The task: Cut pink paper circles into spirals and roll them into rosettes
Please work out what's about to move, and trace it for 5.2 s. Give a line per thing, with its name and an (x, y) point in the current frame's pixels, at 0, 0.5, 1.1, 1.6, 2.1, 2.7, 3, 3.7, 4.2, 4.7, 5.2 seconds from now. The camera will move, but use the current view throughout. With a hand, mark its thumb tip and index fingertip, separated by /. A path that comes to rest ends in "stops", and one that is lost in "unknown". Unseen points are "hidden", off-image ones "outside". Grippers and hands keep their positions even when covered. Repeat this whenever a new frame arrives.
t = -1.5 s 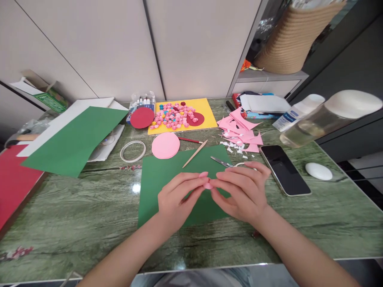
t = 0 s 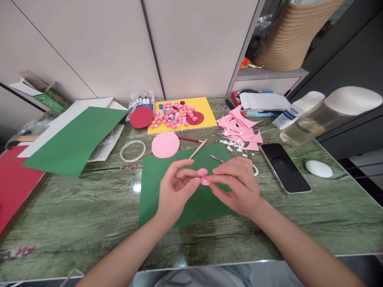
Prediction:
small pink paper rosette: (204, 177) (201, 178) (201, 179) (201, 178) (203, 178) (203, 177) (205, 177) (204, 176) (196, 173) (196, 173) (192, 171)
left hand: (199, 179)/(194, 165) (198, 175)/(199, 173) (198, 175)/(199, 174) (199, 177)/(200, 175) (200, 176)/(203, 177) (199, 174)/(203, 175) (206, 182)/(204, 175) (206, 179)/(203, 174) (199, 173)/(192, 168) (197, 172)/(196, 170) (197, 171)/(189, 165)
right hand: (210, 179)/(210, 180) (207, 182)/(205, 182) (206, 180)/(205, 182) (206, 179)/(207, 181) (207, 178)/(207, 178) (208, 177)/(207, 176) (209, 177)/(209, 177) (203, 178)/(208, 182) (205, 178)/(200, 166) (205, 167)/(199, 164) (204, 163)/(199, 160)

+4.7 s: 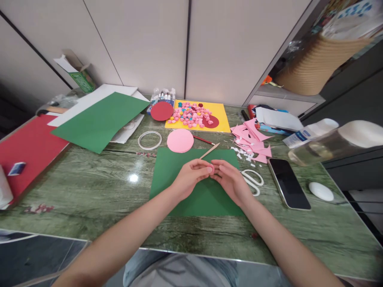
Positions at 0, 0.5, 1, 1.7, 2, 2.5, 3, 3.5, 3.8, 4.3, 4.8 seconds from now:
small pink paper rosette: (211, 170) (207, 168) (210, 166) (206, 164) (204, 163) (204, 163) (205, 164) (205, 164) (207, 166) (204, 162) (207, 165)
pointed wooden stick: (207, 153) (207, 153) (220, 158) (222, 162) (221, 163) (228, 179) (229, 180) (226, 186) (227, 190) (222, 187) (226, 189)
left hand: (213, 169)/(211, 167) (213, 168)/(205, 162) (212, 167)/(210, 162) (209, 164)/(206, 159) (207, 163)/(204, 159) (207, 164)/(204, 159) (208, 164)/(205, 161) (208, 165)/(206, 162) (210, 167)/(208, 164) (206, 163)/(205, 160) (210, 166)/(208, 163)
right hand: (220, 166)/(213, 162) (217, 163)/(212, 160) (211, 168)/(206, 165) (223, 169)/(218, 167) (223, 170)/(217, 169) (228, 184)/(226, 182) (228, 183)/(224, 183) (222, 186)/(221, 187) (218, 187)/(226, 192) (218, 183)/(215, 183) (218, 183)/(224, 188)

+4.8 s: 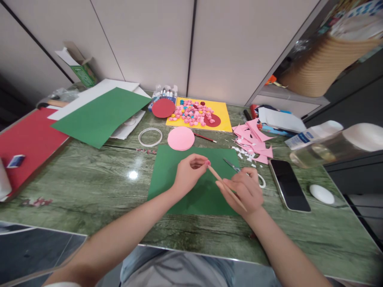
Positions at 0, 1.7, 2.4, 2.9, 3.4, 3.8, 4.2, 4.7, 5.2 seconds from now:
small pink paper rosette: (208, 163) (206, 162) (205, 159) (211, 166) (218, 172) (220, 173) (218, 171) (213, 168) (215, 171)
pointed wooden stick: (227, 188) (217, 195) (223, 188) (235, 208) (227, 169) (227, 167) (233, 168) stops
left hand: (211, 165)/(208, 162) (208, 163)/(206, 159) (208, 162)/(206, 158) (215, 168)/(212, 164) (222, 176)/(217, 170) (223, 176)/(217, 171) (222, 175)/(217, 169) (217, 169)/(212, 163) (218, 170)/(213, 161)

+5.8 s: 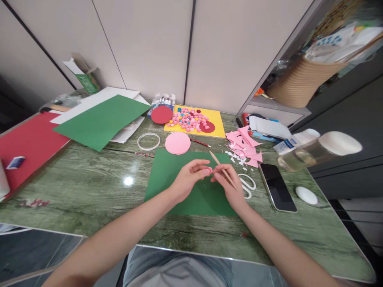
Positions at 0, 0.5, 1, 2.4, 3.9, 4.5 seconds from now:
small pink paper rosette: (209, 171) (212, 176) (215, 179) (210, 174) stops
pointed wooden stick: (224, 171) (223, 171) (218, 170) (221, 169) (218, 175) (220, 171)
left hand: (211, 171)/(210, 164) (215, 178)/(209, 167) (217, 183)/(214, 178) (214, 175)/(209, 166) (212, 178)/(208, 168) (211, 175)/(210, 172)
right hand: (216, 173)/(217, 170) (215, 175)/(216, 170) (220, 173)/(214, 171) (222, 171)/(215, 170) (212, 178)/(209, 172) (213, 177)/(211, 171)

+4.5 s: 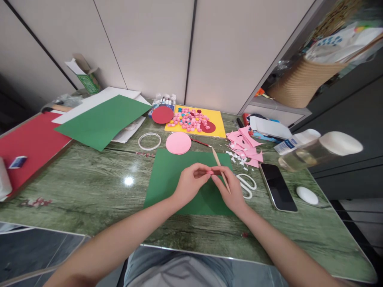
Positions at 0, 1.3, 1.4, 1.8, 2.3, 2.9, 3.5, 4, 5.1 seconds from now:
small pink paper rosette: (210, 172) (211, 174) (212, 173) (212, 171) (200, 162) (201, 163) (205, 167) (211, 172) (215, 174)
left hand: (213, 175)/(211, 172) (212, 176)/(209, 171) (213, 176)/(210, 172) (213, 173)/(211, 171) (202, 163)/(198, 157) (204, 163)/(201, 161) (208, 168)/(206, 161) (215, 174)/(210, 171) (216, 178)/(213, 172)

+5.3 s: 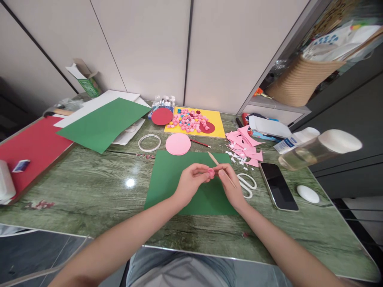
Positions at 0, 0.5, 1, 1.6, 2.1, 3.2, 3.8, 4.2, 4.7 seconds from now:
small pink paper rosette: (211, 173) (207, 171) (209, 172) (212, 173) (212, 174) (194, 159) (194, 110) hidden hidden
pointed wooden stick: (223, 171) (219, 172) (220, 172) (221, 170) (223, 173) (221, 170) (221, 171) (214, 172) (209, 171)
left hand: (213, 174)/(210, 170) (210, 170)/(206, 165) (212, 174)/(207, 169) (213, 175)/(210, 170) (211, 177)/(208, 172) (197, 159)/(194, 152) (197, 110)/(195, 109) (181, 136)/(177, 131) (178, 147)/(171, 135)
right hand: (220, 171)/(216, 171) (216, 174)/(212, 174) (216, 175)/(214, 173) (213, 176)/(214, 171) (214, 178)/(217, 176) (216, 173)/(215, 171) (215, 176)/(213, 174) (210, 178)/(207, 177) (208, 178)/(202, 176)

